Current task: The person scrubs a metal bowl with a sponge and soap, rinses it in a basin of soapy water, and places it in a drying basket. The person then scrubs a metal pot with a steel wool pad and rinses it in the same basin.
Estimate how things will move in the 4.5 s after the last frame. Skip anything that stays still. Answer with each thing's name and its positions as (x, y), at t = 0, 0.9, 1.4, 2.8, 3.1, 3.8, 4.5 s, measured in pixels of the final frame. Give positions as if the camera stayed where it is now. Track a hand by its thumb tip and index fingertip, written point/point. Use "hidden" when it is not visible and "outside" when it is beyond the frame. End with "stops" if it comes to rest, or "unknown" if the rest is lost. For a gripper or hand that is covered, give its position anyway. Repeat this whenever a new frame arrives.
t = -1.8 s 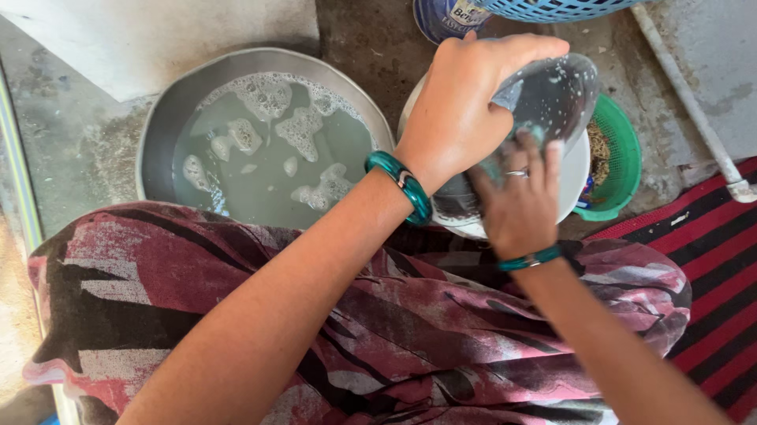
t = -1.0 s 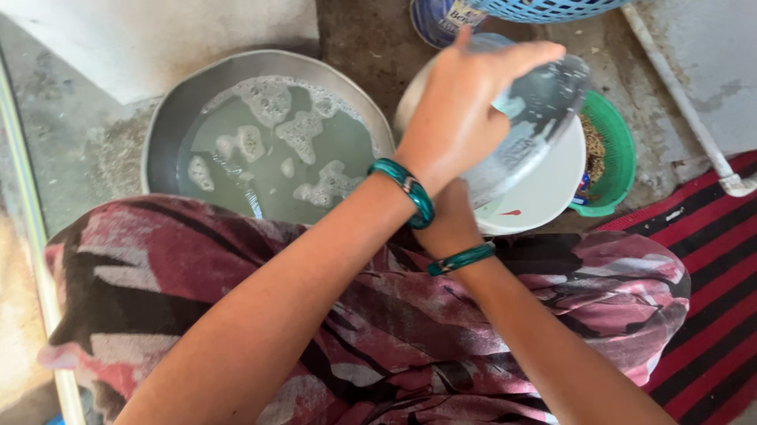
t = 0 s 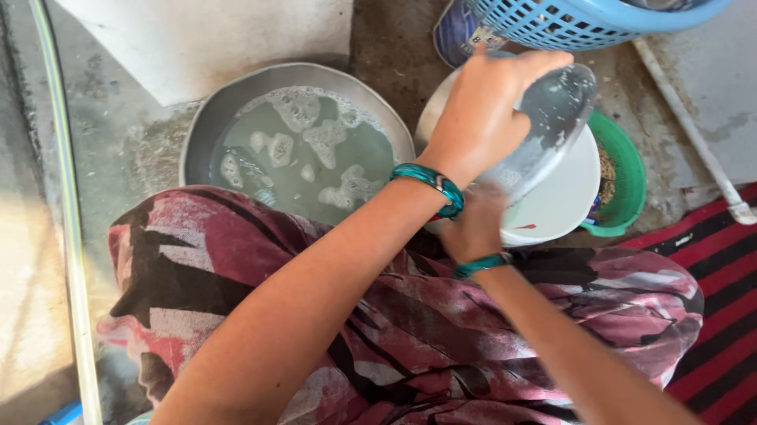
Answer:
steel bowl: (523, 132) (511, 139) (492, 138) (522, 142) (511, 163) (505, 147) (508, 147)
soapy sponge: hidden hidden (498, 135) hidden (537, 113) (494, 175) hidden
left hand: (507, 103)/(564, 58) (499, 105)/(554, 61) (473, 105)/(533, 60) (495, 116)/(556, 67) (504, 111)/(558, 69) (451, 111)/(489, 60) (462, 112)/(489, 57)
right hand: (448, 214)/(442, 196) (473, 181)/(467, 161) (487, 181)/(471, 168) (451, 218)/(442, 198) (552, 155)/(533, 134) (511, 168)/(507, 139) (449, 174)/(448, 127)

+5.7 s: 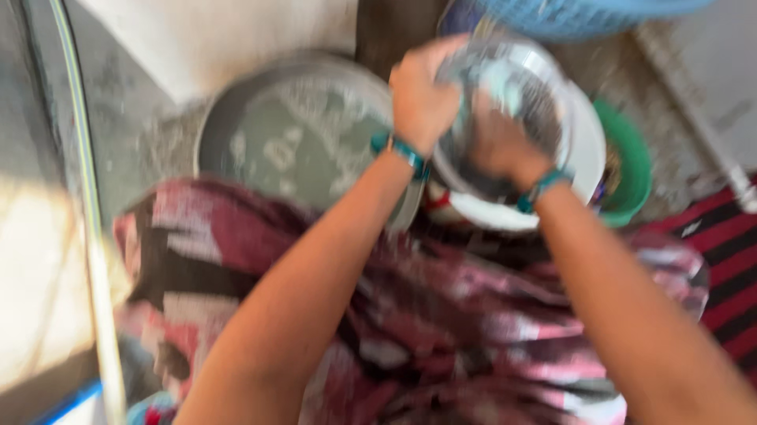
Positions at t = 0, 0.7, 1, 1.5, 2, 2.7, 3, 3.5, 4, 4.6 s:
steel bowl: (499, 120) (491, 115) (490, 117) (495, 110) (494, 107) (496, 103) (488, 109) (488, 102) (492, 111) (483, 108)
left hand: (445, 80)/(464, 32) (440, 68)/(461, 23) (438, 75)/(460, 32) (445, 75)/(449, 30) (444, 75)/(449, 32) (439, 71)/(457, 19) (434, 72)/(448, 28) (426, 68)/(445, 18) (431, 76)/(447, 27) (424, 72)/(443, 27)
right hand: (461, 139)/(468, 89) (453, 157)/(442, 147) (440, 125)/(433, 108) (456, 105)/(458, 101) (441, 121)/(447, 102) (429, 129)/(427, 109) (461, 129)/(461, 97) (458, 155)/(440, 117) (438, 156)/(425, 132) (442, 144)/(422, 119)

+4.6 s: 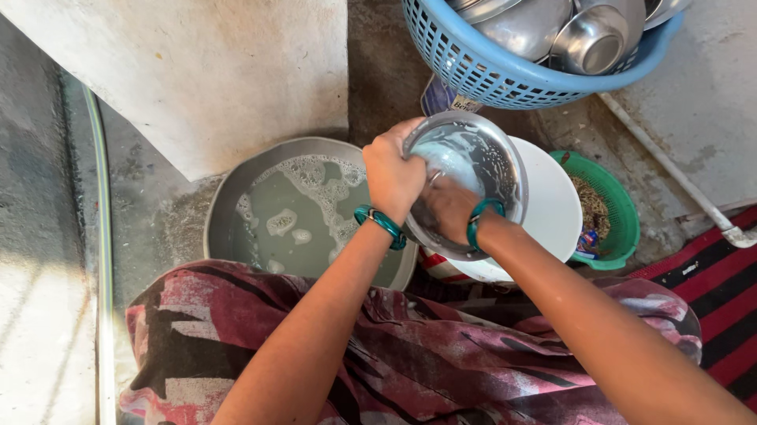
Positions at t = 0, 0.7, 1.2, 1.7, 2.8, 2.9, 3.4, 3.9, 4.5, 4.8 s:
steel bowl: (465, 183) (464, 176) (458, 173) (463, 167) (430, 190) (397, 194) (294, 239) (302, 239) (294, 242) (302, 235)
left hand: (409, 156)/(422, 119) (410, 155)/(418, 116) (409, 154)/(413, 114) (415, 154)/(417, 112) (402, 171)/(420, 120) (383, 187)/(412, 130) (227, 239)/(222, 164) (263, 232)/(258, 175) (272, 233)/(284, 174) (241, 224)/(237, 174)
right hand: (436, 210)/(415, 188) (438, 169)/(442, 154) (432, 174)/(433, 163) (435, 157)/(436, 148) (416, 171)/(410, 166) (383, 212)/(385, 198) (334, 306)/(301, 280) (325, 296)/(305, 281) (328, 298)/(329, 296) (338, 287)/(319, 282)

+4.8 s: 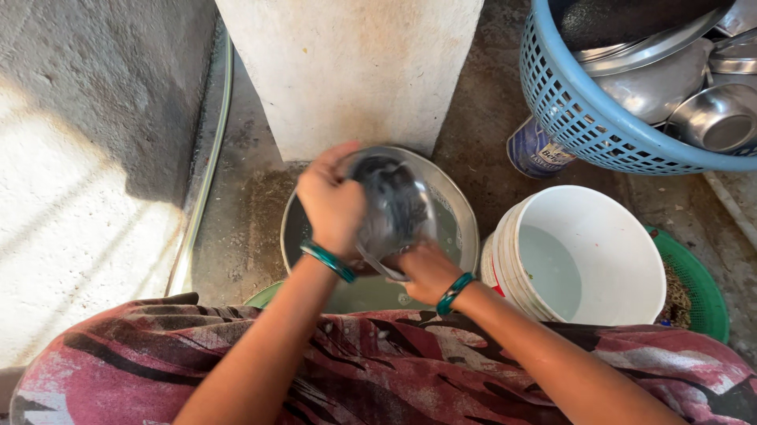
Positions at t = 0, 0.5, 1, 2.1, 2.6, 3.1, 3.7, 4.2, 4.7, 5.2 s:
steel bowl: (388, 213) (407, 196) (416, 214) (407, 215) (391, 224) (398, 219) (433, 185) (405, 211) (352, 186) (349, 207)
soapy sponge: hidden (484, 184) (477, 174) (418, 188) (388, 198) (397, 183) (401, 172) (405, 161) (416, 169) (357, 174)
left hand: (342, 188)/(353, 146) (367, 207)/(375, 204) (389, 175)/(397, 200) (390, 211)/(394, 228) (346, 193)/(367, 208) (363, 194)/(375, 213) (462, 248)/(463, 219) (364, 198)/(378, 240) (282, 201)/(313, 191) (293, 209)/(320, 201)
right hand: (397, 273)/(381, 265) (474, 171)/(466, 166) (471, 174)/(473, 157) (416, 265)/(419, 177) (382, 240)/(359, 200) (394, 260)/(390, 192) (463, 199)/(441, 133) (397, 206)/(402, 150) (413, 189)/(411, 154) (361, 201)/(342, 168)

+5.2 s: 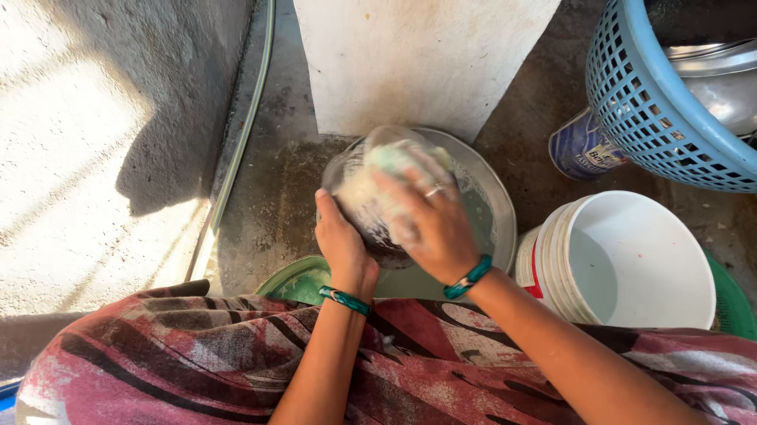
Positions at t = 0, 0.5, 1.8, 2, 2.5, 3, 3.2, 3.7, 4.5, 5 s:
steel bowl: (384, 198) (396, 193) (473, 236) (454, 225) (446, 225) (444, 226) (443, 234) (440, 231) (454, 245) (454, 249)
soapy sponge: (408, 165) (453, 159) (501, 151) (498, 158) (489, 162) (488, 155) (480, 171) (483, 170) (471, 171) (470, 179)
left hand: (325, 194)/(354, 188) (327, 184)/(362, 184) (406, 194)/(413, 220) (399, 184)/(407, 201) (378, 185)/(381, 213) (372, 187)/(383, 209) (368, 175)/(377, 220) (357, 171)/(373, 215) (401, 185)/(389, 219) (406, 189)/(391, 223)
right hand: (408, 195)/(391, 156) (452, 179)/(443, 144) (492, 160)/(480, 152) (487, 167)/(476, 156) (478, 165)/(473, 161) (477, 169)/(464, 159) (468, 179)/(460, 173) (472, 176)/(467, 173) (453, 174)/(460, 179) (451, 182)/(460, 188)

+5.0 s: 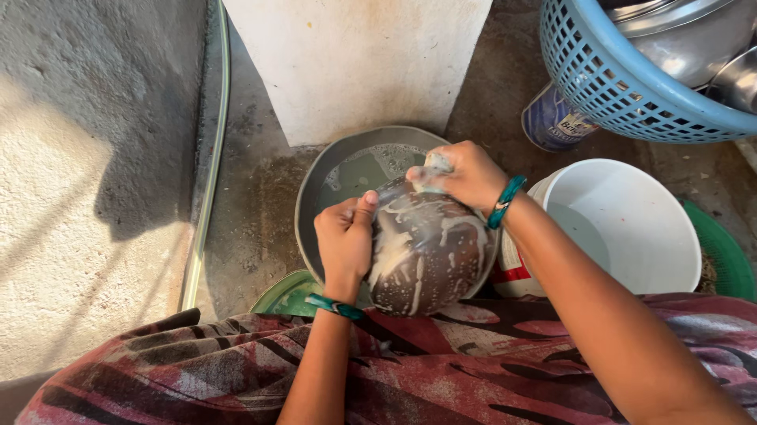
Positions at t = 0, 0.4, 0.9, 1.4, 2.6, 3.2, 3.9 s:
steel bowl: (426, 243) (422, 246) (409, 222) (435, 233) (427, 248) (446, 262) (427, 252)
soapy sponge: (434, 171) (444, 171) (458, 156) (463, 160) (426, 173) (422, 185) (456, 162)
left hand: (369, 192)/(361, 227) (369, 194)/(365, 230) (312, 189)/(348, 208) (367, 187)/(372, 216) (370, 195)/(364, 228) (395, 199)/(389, 230) (358, 199)/(371, 224)
right hand: (415, 177)/(427, 182) (420, 183)/(421, 184) (436, 164)/(429, 163) (443, 171)/(436, 169) (418, 183)/(417, 177) (424, 190)/(420, 178) (440, 174)/(436, 164)

